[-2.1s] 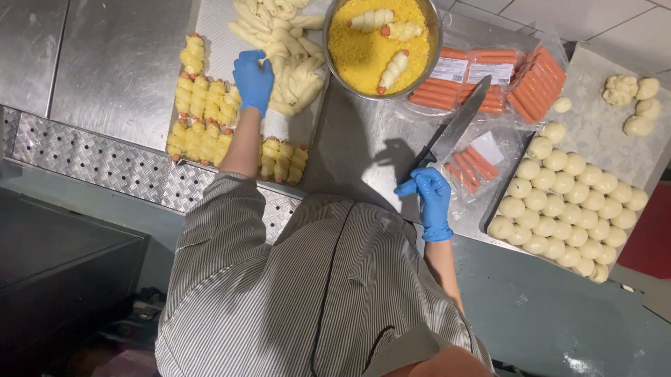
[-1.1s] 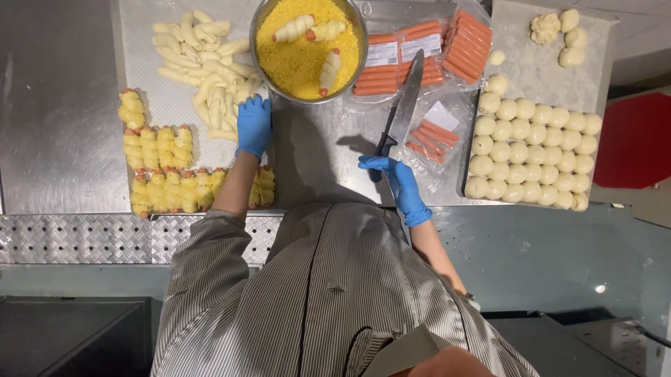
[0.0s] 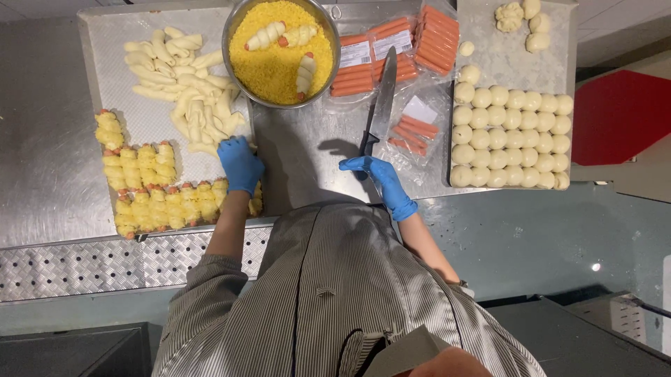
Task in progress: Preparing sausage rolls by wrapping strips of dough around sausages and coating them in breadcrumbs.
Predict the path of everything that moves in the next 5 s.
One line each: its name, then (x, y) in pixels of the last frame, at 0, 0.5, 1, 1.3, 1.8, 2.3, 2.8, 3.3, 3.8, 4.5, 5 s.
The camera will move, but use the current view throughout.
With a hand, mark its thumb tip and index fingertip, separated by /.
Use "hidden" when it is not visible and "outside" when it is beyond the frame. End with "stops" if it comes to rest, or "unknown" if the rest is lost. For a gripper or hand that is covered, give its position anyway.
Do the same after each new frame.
pale dough strip: (226, 141) (373, 146) (397, 149) (399, 164) (447, 186) (462, 187) (465, 183) (498, 159) (493, 169) (485, 164) (446, 151)
pink sausage: hidden hidden hidden hidden (418, 131) (417, 149) (446, 117) (493, 153) (493, 167) (490, 163) (454, 141)
left hand: (254, 155)/(247, 145) (387, 160)/(380, 119) (382, 54)/(375, 94) (396, 79)/(392, 102) (396, 137)/(399, 137) (418, 144)/(410, 141) (434, 127)/(445, 109) (470, 165)/(491, 136) (474, 174)/(498, 150) (464, 170)/(452, 174) (439, 138)/(434, 149)
right hand: (372, 164)/(347, 166) (355, 150)/(359, 126) (384, 162)/(391, 156) (390, 183)/(398, 184) (443, 192)/(432, 189) (456, 191)/(457, 190) (456, 183)/(468, 179) (492, 171)/(494, 171) (496, 184)/(510, 186) (504, 177)/(478, 151) (440, 177)/(437, 199)

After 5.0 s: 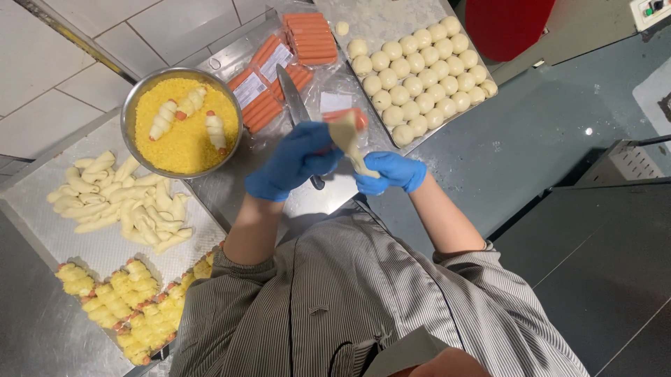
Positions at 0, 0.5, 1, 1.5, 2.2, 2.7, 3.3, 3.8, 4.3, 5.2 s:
pale dough strip: (347, 138) (342, 128) (354, 167) (318, 103) (315, 98) (332, 109) (340, 121) (333, 160) (313, 146) (322, 145)
pink sausage: (344, 128) (333, 112) (360, 192) (315, 93) (313, 93) (335, 101) (338, 137) (340, 158) (317, 149) (324, 138)
left hand: (325, 134)/(329, 143) (323, 123)/(328, 142) (357, 190)/(353, 188) (308, 122)/(309, 120) (315, 120)/(304, 123) (323, 141)/(326, 129) (328, 143)/(331, 161) (335, 180)/(341, 166) (336, 154)/(337, 153) (339, 146)/(333, 131)
right hand: (364, 159)/(373, 178) (368, 177)/(346, 163) (354, 144)/(335, 138) (340, 158)/(337, 135) (330, 145)/(333, 121) (350, 155)/(359, 175) (337, 130)/(331, 118) (335, 148)/(329, 138) (343, 138)/(334, 128) (333, 143)/(337, 138)

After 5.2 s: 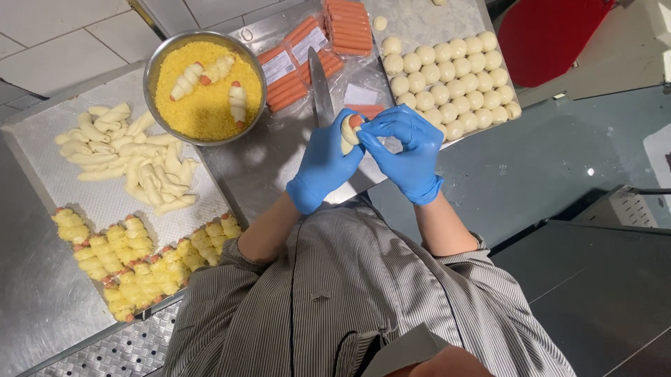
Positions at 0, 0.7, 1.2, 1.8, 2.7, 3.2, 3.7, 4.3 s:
pale dough strip: (349, 134) (330, 132) (323, 143) (265, 131) (197, 116) stops
pink sausage: (353, 128) (333, 127) (327, 137) (267, 127) (196, 116) stops
pale dough strip: hidden hidden hidden hidden hidden hidden (157, 172) (150, 188)
left hand: (364, 140)/(360, 123) (343, 142)/(336, 121) (342, 148)/(338, 133) (247, 118)/(215, 105) (172, 170)/(154, 164) (165, 165)/(162, 161) (160, 179)/(152, 186) (163, 188)/(149, 192)
right hand: (361, 135)/(367, 130) (335, 143)/(348, 117) (329, 149)/(337, 139) (334, 142)/(333, 101) (310, 157)/(299, 133) (314, 171)/(301, 149) (316, 169)/(304, 150) (310, 174)/(297, 154)

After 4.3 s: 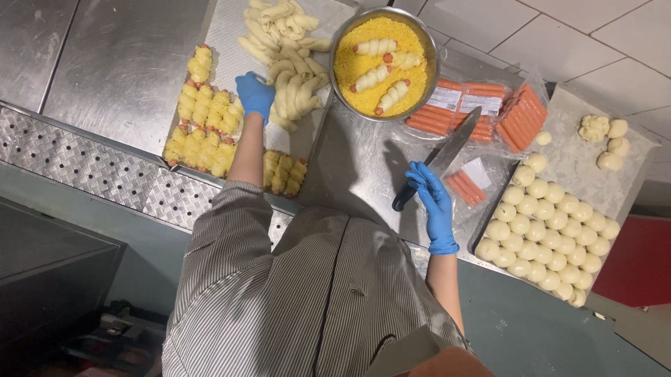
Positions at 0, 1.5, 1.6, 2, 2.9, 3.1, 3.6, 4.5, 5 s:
pale dough strip: (262, 80) (423, 157) (423, 164) (418, 162) (435, 174) (449, 202) (488, 229) (561, 200) (569, 211)
pink sausage: hidden hidden hidden hidden (496, 157) (496, 157) (475, 143) (565, 192) (568, 208)
left hand: (271, 88)/(259, 83) (438, 167)/(441, 135) (443, 173)/(449, 160) (395, 64)/(391, 109) (451, 59)/(430, 105) (473, 211)/(463, 212) (459, 152)/(481, 146) (551, 194)/(594, 185) (551, 203)/(583, 192)
right hand: (418, 189)/(420, 164) (415, 168)/(426, 154) (416, 171)/(426, 153) (420, 183)/(422, 170) (415, 203)/(418, 196) (428, 204)/(447, 187) (485, 230)/(476, 226) (558, 204)/(554, 200) (563, 217)/(566, 226)

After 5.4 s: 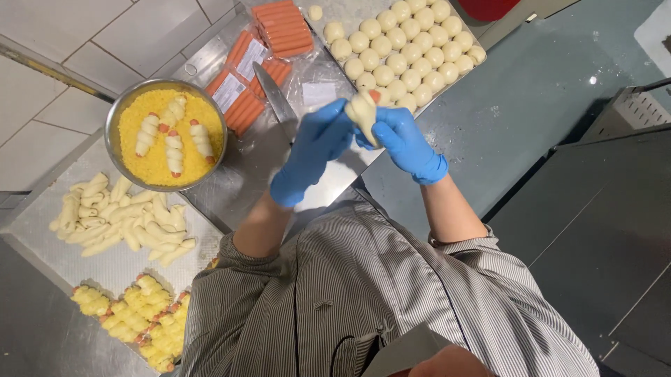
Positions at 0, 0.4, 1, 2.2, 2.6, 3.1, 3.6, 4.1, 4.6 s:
pale dough strip: (363, 114) (363, 144) (342, 132) (319, 110) (321, 108) (324, 132) (333, 157) (326, 137) (315, 120)
pink sausage: (362, 107) (364, 142) (340, 125) (318, 108) (323, 100) (333, 128) (343, 158) (331, 131) (320, 115)
left hand: (351, 117)/(349, 133) (351, 148)/(360, 147) (325, 148)/(336, 148) (317, 126)/(314, 131) (309, 132)/(321, 132) (327, 143)/(328, 146) (323, 155)/(347, 144) (341, 159)/(345, 124) (332, 130)/(322, 68)
right hand: (374, 127)/(359, 132) (372, 136)/(364, 155) (360, 191)/(351, 194) (337, 137)/(335, 120) (338, 137)/(335, 156) (325, 135)/(321, 124) (336, 146)/(328, 143) (333, 123)/(323, 105) (336, 134)/(330, 115)

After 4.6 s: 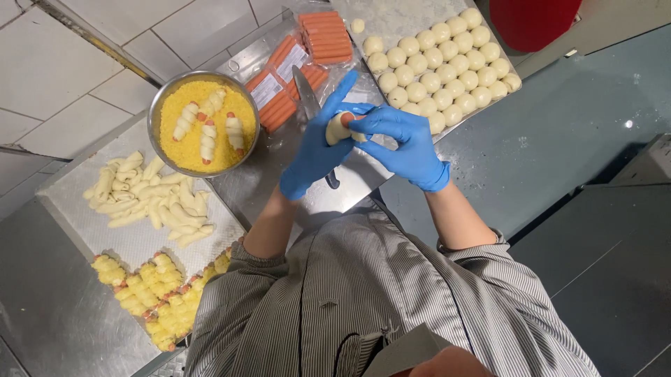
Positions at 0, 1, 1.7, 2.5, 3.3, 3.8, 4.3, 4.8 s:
pale dough strip: (340, 127) (343, 120) (326, 131) (175, 144) (157, 127) stops
pink sausage: (345, 123) (343, 115) (329, 124) (175, 144) (157, 129) stops
pale dough strip: hidden hidden hidden hidden hidden (167, 202) (161, 208) (206, 212)
left hand: (354, 138)/(353, 78) (348, 126)/(336, 100) (349, 132)/(336, 114) (191, 138)/(185, 136) (123, 220)/(120, 216) (173, 205)/(157, 201) (170, 215)/(163, 212) (209, 207)/(206, 208)
right hand: (358, 143)/(355, 124) (346, 131)/(351, 115) (330, 139)/(339, 129) (307, 130)/(282, 113) (318, 164)/(301, 140) (306, 163)/(287, 147) (309, 165)/(290, 149) (298, 177)/(288, 156)

